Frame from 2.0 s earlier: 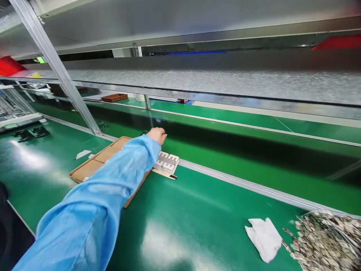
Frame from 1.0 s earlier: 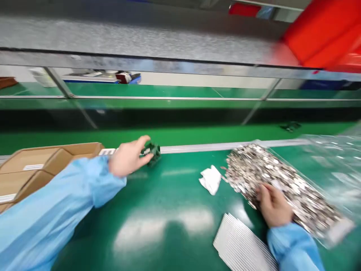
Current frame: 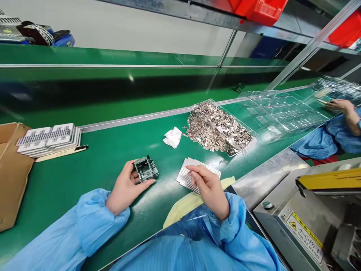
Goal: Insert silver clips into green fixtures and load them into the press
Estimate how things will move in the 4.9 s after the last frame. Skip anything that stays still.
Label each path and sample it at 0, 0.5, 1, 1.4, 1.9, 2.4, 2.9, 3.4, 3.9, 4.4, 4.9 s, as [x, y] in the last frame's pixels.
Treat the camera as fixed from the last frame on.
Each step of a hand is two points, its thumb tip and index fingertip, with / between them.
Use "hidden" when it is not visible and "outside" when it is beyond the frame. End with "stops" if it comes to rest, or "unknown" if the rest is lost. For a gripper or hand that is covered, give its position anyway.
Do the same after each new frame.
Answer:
green plastic fixture: [146, 169] [164, 184] [166, 187] [166, 187] [166, 190] [172, 200] [198, 202] [207, 173] [206, 173] [204, 179] [204, 181]
small silver clip: [188, 172] [176, 185] [171, 189] [168, 192] [168, 193] [174, 204] [201, 206] [211, 178] hidden hidden hidden
left hand: [153, 177]/[144, 161] [169, 195]/[164, 173] [169, 195]/[167, 175] [167, 189]/[167, 175] [169, 190]/[166, 178] [177, 200]/[172, 187] [209, 208]/[199, 189] [216, 184]/[210, 171] [215, 182]/[212, 170] [208, 182]/[208, 168] [206, 182]/[208, 169]
right hand: [193, 172]/[187, 169] [182, 185]/[181, 187] [170, 188]/[170, 192] [172, 186]/[173, 191] [170, 188]/[177, 190] [178, 199]/[186, 203] [223, 213]/[216, 216] [218, 201]/[207, 208] [204, 201]/[199, 207] [224, 201]/[219, 199] [210, 180]/[209, 183]

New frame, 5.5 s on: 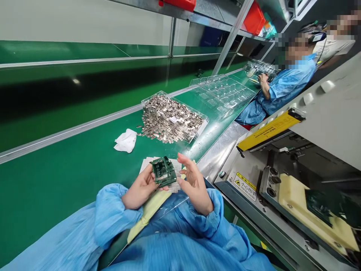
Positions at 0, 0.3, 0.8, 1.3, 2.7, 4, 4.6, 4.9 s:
green plastic fixture: [163, 171] [188, 195] [321, 268] outside outside outside hidden hidden
green plastic fixture: [319, 205] [319, 205] [319, 205] [326, 204] [220, 202] [232, 234] [50, 144] [63, 103]
left hand: [165, 179]/[166, 167] [185, 211]/[187, 192] [256, 198]/[252, 187] [348, 238]/[336, 189] [220, 216]/[220, 195] [220, 237]/[228, 209] [61, 141]/[48, 137] [80, 107]/[63, 100]
right hand: [176, 176]/[178, 160] [176, 211]/[184, 168] [258, 241]/[284, 213] outside outside outside [186, 143]/[182, 147] [180, 138]/[179, 148]

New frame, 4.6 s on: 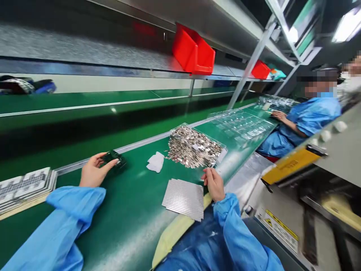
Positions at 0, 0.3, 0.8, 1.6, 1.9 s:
green plastic fixture: [113, 159] [121, 131] [128, 129] stops
left hand: [116, 158]/[107, 154] [128, 134]/[119, 129] [120, 147]/[126, 152] [131, 181]/[134, 186] [133, 184]/[136, 188]
right hand: [207, 169]/[202, 173] [201, 164]/[199, 173] [195, 163]/[195, 171] [184, 154]/[182, 156] [184, 155]/[185, 160]

